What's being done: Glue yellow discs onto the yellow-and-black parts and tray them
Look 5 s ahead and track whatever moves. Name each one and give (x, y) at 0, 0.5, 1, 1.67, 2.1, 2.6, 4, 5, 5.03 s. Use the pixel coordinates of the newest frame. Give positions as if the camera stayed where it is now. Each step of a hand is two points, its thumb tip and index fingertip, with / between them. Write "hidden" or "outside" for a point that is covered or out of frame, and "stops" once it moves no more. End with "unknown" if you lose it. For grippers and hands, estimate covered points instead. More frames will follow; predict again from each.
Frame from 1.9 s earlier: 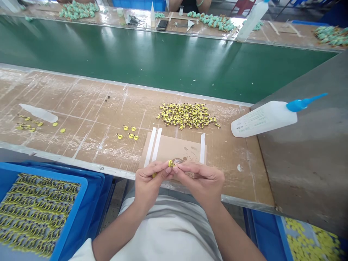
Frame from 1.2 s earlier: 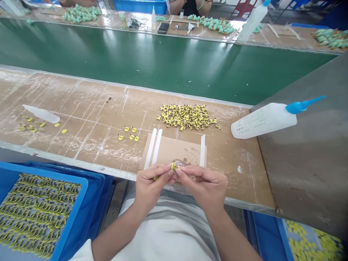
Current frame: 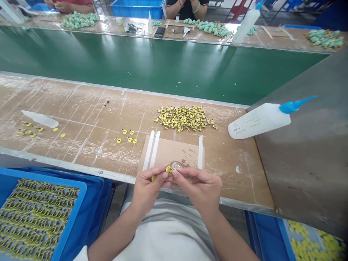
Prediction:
yellow disc with yellow-and-black part attached: (169, 169) (170, 170) (169, 174) (167, 173) (167, 172) (166, 171) hidden (118, 147) (118, 147)
yellow disc: (153, 178) (154, 178) (153, 179) (151, 178) (150, 179) (148, 179) (95, 187) (91, 190) (93, 189)
left hand: (169, 174)/(169, 165) (170, 174)/(169, 167) (170, 178)/(169, 170) (168, 178)/(167, 170) (167, 177)/(166, 169) (165, 177)/(165, 168) (86, 178)/(95, 170) (84, 180)/(90, 172) (84, 179)/(91, 172)
right hand: (175, 174)/(178, 170) (175, 174)/(178, 171) (174, 178)/(176, 175) (173, 176)/(175, 174) (172, 176)/(174, 174) (170, 176)/(172, 173) (116, 150)/(117, 151) (104, 166)/(104, 163) (102, 173)/(100, 170)

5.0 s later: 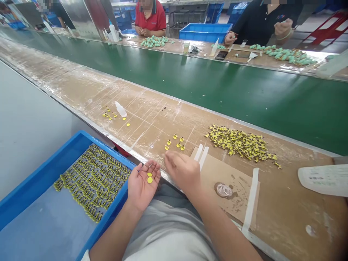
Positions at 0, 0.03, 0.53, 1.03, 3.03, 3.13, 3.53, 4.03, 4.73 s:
yellow disc: (150, 180) (151, 180) (179, 178) (204, 192) hidden (203, 186) (200, 165) (207, 164) (207, 167)
yellow-and-black part: hidden hidden hidden hidden hidden (286, 167) (262, 178) (258, 179) (232, 187)
yellow disc: (150, 175) (151, 175) (180, 176) (194, 182) hidden hidden hidden hidden hidden
left hand: (145, 164)/(151, 161) (146, 164)/(152, 160) (178, 168)/(183, 165) (195, 173)/(203, 172) unknown
right hand: (166, 160)/(164, 158) (165, 165)/(162, 162) (184, 183)/(180, 179) (209, 197)/(205, 195) (286, 165)/(284, 165) (291, 169)/(287, 165) (267, 185)/(260, 179) (263, 187)/(261, 182) (233, 191)/(237, 188)

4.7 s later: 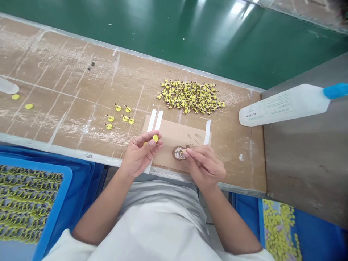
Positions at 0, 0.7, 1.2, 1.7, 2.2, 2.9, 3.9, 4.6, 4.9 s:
yellow disc: (156, 138) (155, 139) (155, 139) (161, 145) (170, 150) (170, 153) (170, 153) (170, 154) (169, 156)
yellow-and-black part: (184, 152) (184, 151) (182, 152) (193, 152) (184, 149) (179, 151) (177, 152) (173, 154) (172, 156)
left hand: (156, 142)/(156, 132) (156, 142)/(156, 133) (155, 143)/(155, 132) (158, 146)/(162, 140) (171, 155)/(170, 144) (170, 156)/(171, 146) (170, 156)/(171, 146) (171, 157)/(170, 147) (171, 160)/(170, 150)
right hand: (186, 155)/(187, 152) (188, 155)/(188, 152) (185, 155)/(184, 153) (198, 155)/(205, 152) (189, 153)/(195, 149) (185, 154)/(190, 151) (181, 158)/(186, 154) (180, 160)/(184, 156) (177, 162)/(182, 157)

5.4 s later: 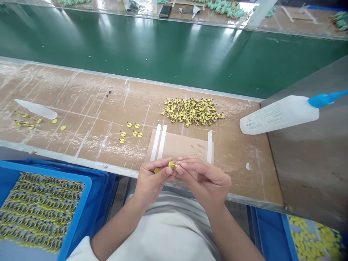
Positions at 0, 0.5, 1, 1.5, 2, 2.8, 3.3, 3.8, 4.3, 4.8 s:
yellow disc: (171, 165) (174, 167) (175, 168) (177, 168) (176, 166) (149, 165) (137, 162) (133, 151) (129, 143) (129, 143)
yellow-and-black part: (173, 166) (176, 167) (176, 168) (178, 168) (177, 166) (150, 164) (139, 161) (133, 150) (128, 142) (128, 142)
yellow disc: (157, 170) (159, 172) (160, 174) (162, 174) (159, 172) (126, 177) (112, 177) (104, 173) (102, 175) (128, 176)
left hand: (173, 169)/(171, 160) (176, 170)/(175, 163) (177, 172)/(176, 163) (181, 171)/(180, 165) (178, 168)/(175, 162) (145, 170)/(146, 163) (129, 167)/(131, 159) (102, 164)/(108, 155) (99, 166)/(106, 157) (112, 164)/(129, 158)
right hand: (179, 172)/(183, 167) (182, 169)/(185, 163) (183, 170)/(187, 166) (183, 168)/(187, 166) (183, 165)/(186, 163) (147, 165)/(151, 162) (131, 161)/(136, 158) (125, 146)/(124, 145) (125, 149)/(123, 143) (133, 179)/(127, 176)

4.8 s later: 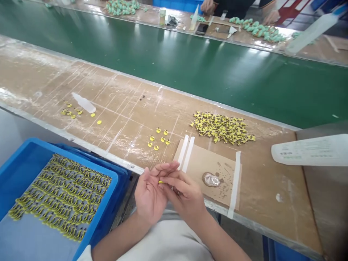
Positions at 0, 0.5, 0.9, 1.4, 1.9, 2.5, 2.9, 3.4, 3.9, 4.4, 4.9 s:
yellow disc: (161, 182) (203, 207) (199, 174) (195, 167) stops
yellow-and-black part: hidden hidden hidden (218, 138) (230, 151) (228, 148) (244, 159) (226, 176) (224, 176) stops
left hand: (148, 167)/(168, 166) (199, 206)/(207, 202) (200, 176)/(199, 169) (196, 170)/(192, 161) (195, 167)/(190, 159) (197, 168)/(193, 159) (196, 168)/(194, 159) (196, 169)/(194, 160) stops
right hand: (165, 187)/(161, 182) (208, 216)/(201, 185) (222, 168)/(220, 165) (215, 140)/(215, 137) (229, 152)/(228, 150) (230, 149)/(227, 151) (247, 159)/(243, 156) (228, 180)/(234, 175) (225, 181)/(230, 179) (226, 181)/(230, 178) (225, 185)/(229, 183)

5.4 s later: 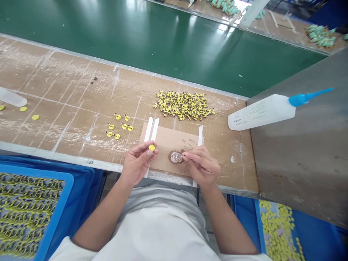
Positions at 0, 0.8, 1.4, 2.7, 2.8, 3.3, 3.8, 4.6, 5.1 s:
yellow disc: (152, 148) (166, 160) (166, 160) (167, 161) (167, 161) (168, 161) (167, 161) (169, 163) (166, 165)
yellow-and-black part: (182, 154) (174, 159) (170, 159) (168, 161) (168, 161) (170, 161) (170, 161) (172, 163) (169, 165)
left hand: (152, 152)/(152, 142) (164, 161)/(167, 153) (165, 159)/(168, 152) (165, 161)/(170, 155) (165, 162)/(169, 156) (167, 164)/(169, 155) (169, 168)/(167, 160) (173, 171)/(169, 165) (167, 173)/(165, 168)
right hand: (185, 159)/(185, 156) (179, 162)/(184, 157) (176, 163)/(181, 158) (174, 166)/(178, 160) (174, 166)/(178, 160) (175, 166)/(179, 163) (175, 166)/(181, 164) (177, 167)/(183, 162) (175, 171)/(179, 170)

